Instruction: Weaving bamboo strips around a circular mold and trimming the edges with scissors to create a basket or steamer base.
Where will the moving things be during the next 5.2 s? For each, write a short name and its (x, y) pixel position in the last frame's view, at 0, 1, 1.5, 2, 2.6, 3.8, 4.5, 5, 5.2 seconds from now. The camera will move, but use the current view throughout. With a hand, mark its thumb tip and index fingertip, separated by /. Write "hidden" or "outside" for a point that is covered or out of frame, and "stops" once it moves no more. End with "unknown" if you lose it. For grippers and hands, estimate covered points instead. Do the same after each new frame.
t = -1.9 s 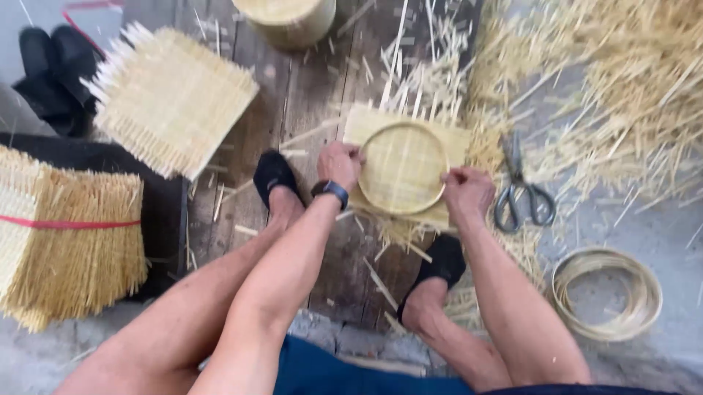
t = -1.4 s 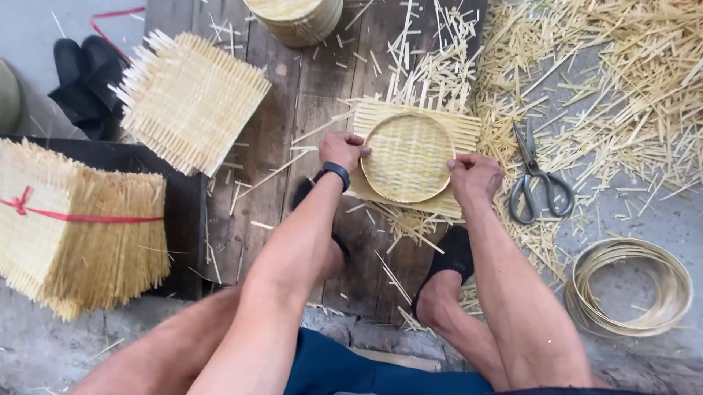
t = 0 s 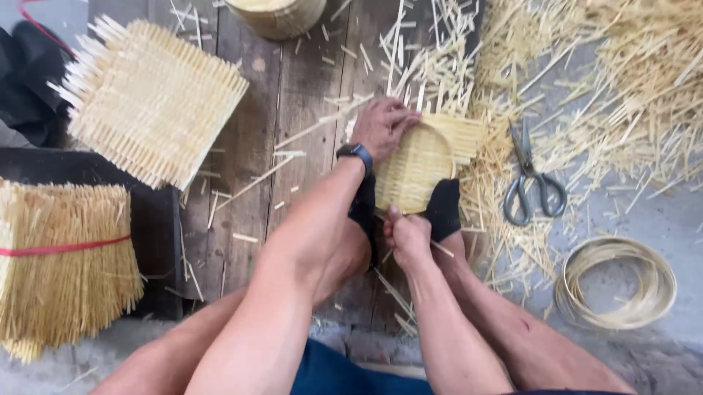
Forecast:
thin bamboo hoop: (412, 166) (401, 174) (409, 146) (418, 152) (415, 161) (423, 164) stops
woven bamboo mat: (415, 166) (401, 174) (410, 150) (418, 154) (414, 163) (420, 166) (426, 163) hidden hidden
round wooden mold: hidden hidden (409, 146) (420, 152) (415, 161) (423, 164) stops
metal scissors: (527, 173) (527, 173) (527, 173) (528, 180) (485, 169) (489, 166) (487, 154) (485, 167) (490, 159)
left hand: (413, 112)/(418, 109) (404, 111)/(394, 110) (383, 175)/(415, 161) (437, 174)/(434, 119) (433, 186)/(430, 131) (423, 195)/(443, 145) (432, 187)/(426, 133) (430, 190)/(438, 136) (435, 192)/(435, 132)
right hand: (389, 201)/(387, 213) (449, 116)/(442, 116) (547, 211)/(548, 204) (506, 214)/(514, 206) (482, 179)/(502, 177) (496, 180)/(510, 175) (480, 175)/(511, 165) (485, 177)/(507, 176) (480, 177)/(507, 172)

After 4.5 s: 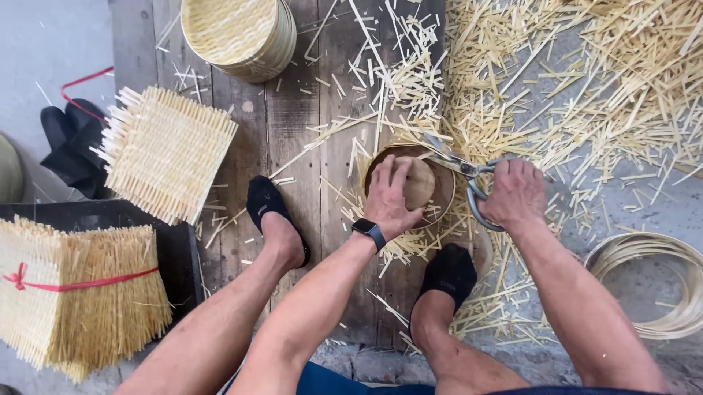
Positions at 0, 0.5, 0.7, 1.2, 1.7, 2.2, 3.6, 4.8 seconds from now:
round wooden mold: (410, 187) (406, 188) (407, 186) (409, 187) (408, 185) (409, 188) (409, 195) (412, 202)
metal scissors: (470, 171) (475, 183) (475, 176) (471, 178) (475, 177) (494, 173) (524, 171) (524, 171)
left hand: (419, 210)/(402, 158) (418, 213)/(414, 160) (422, 214)/(411, 156) (424, 215)/(415, 158) (423, 214)/(420, 159) (414, 219)/(428, 166) (373, 190)/(366, 188) (378, 182)/(384, 176)
right hand: (476, 192)/(509, 178) (484, 192)/(511, 188) (477, 193)/(508, 184) (478, 197)/(506, 183) (488, 191)/(509, 187) (496, 195)/(515, 203) (442, 214)/(441, 216) (414, 220)/(437, 181)

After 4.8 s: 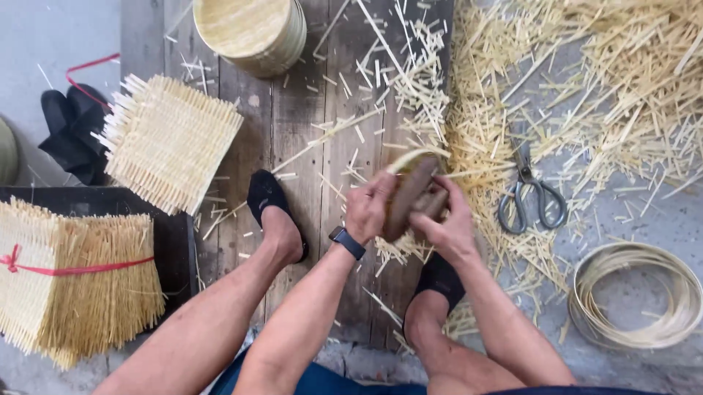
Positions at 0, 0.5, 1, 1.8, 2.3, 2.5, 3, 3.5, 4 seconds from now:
thin bamboo hoop: (404, 189) (384, 173) (320, 40) (246, 3) stops
woven bamboo mat: (402, 176) (386, 173) (320, 40) (246, 3) stops
round wooden mold: (415, 199) (543, 217) (539, 220) (546, 220) (495, 198) (416, 179) (404, 177) hidden hidden
woven bamboo mat: (171, 143) (171, 143) (171, 143) (171, 143) (171, 143) (171, 143) (166, 127) (390, 176) (396, 171)
left hand: (384, 175)/(389, 171) (387, 173)/(366, 148) (309, 104)/(322, 93) (260, 59)/(269, 46) (387, 145)/(391, 147) (380, 158)/(378, 148) (205, 151)/(206, 156) (380, 229)/(384, 213) (358, 177)/(354, 171)
right hand: (417, 216)/(442, 178) (516, 221)/(564, 196) (513, 225)/(557, 197) (519, 227)/(564, 198) (513, 194)/(509, 171) (460, 184)/(455, 186) (451, 205)/(447, 204) (446, 184)/(435, 177) (435, 193)/(444, 183)

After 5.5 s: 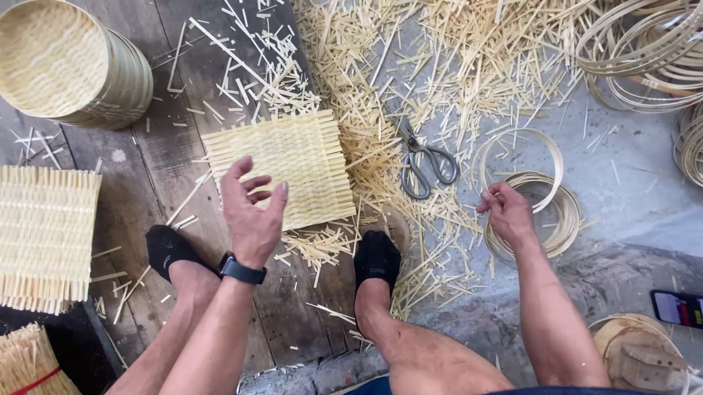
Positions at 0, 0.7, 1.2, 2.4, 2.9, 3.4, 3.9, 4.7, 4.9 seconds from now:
woven bamboo mat: (281, 171) (281, 171) (281, 171) (281, 171) (281, 171) (281, 171) (281, 171) (275, 194) (269, 191)
thin bamboo hoop: (522, 172) (402, 154) (396, 142) (318, 212) (284, 163) (293, 175) (294, 180) (295, 189) (291, 185)
thin bamboo hoop: (525, 176) (526, 142) (399, 143) (318, 212) (284, 163) (293, 175) (294, 180) (295, 189) (291, 185)
left hand: (282, 185)/(245, 159) (368, 157)/(382, 148) (405, 186)/(407, 178) (256, 156)/(253, 181) (219, 168)/(217, 167) (247, 183)/(240, 180) (252, 192)/(244, 188) (248, 200)/(239, 193) (264, 145)/(263, 141)
right hand: (489, 194)/(492, 193) (523, 195)/(519, 199) (405, 192)/(417, 169) (365, 157)/(358, 175) (338, 146)/(345, 136) (338, 159)/(339, 152) (334, 159)/(340, 155) (333, 172)/(338, 166) (311, 198)/(318, 211)

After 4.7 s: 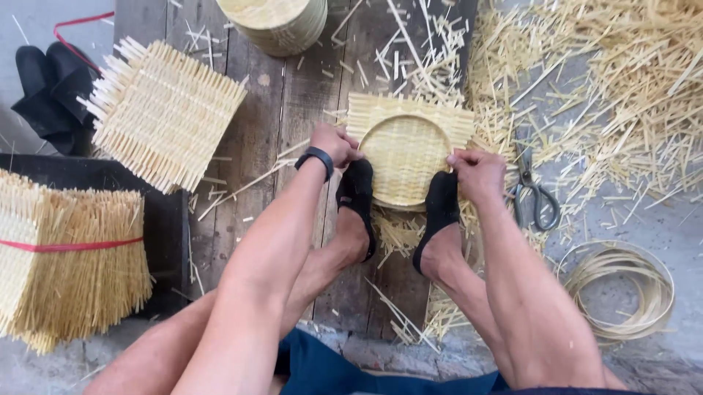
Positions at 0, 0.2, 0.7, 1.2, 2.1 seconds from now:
metal scissors: (526, 181) (526, 181) (526, 181) (526, 181) (542, 150)
woven bamboo mat: (408, 154) (410, 147) (416, 145) (403, 125) (445, 143)
thin bamboo hoop: (405, 160) (408, 155) (411, 154) (402, 148) (411, 136)
thin bamboo hoop: (405, 160) (408, 155) (411, 154) (402, 148) (411, 136)
left hand: (360, 152)/(354, 143) (403, 109)/(401, 105) (413, 97)/(415, 94) (406, 98)/(406, 105) (391, 192)/(409, 174)
right hand: (447, 161)/(453, 156) (420, 174)/(419, 189) (398, 188)/(396, 202) (421, 103)/(421, 106) (532, 196)/(551, 179)

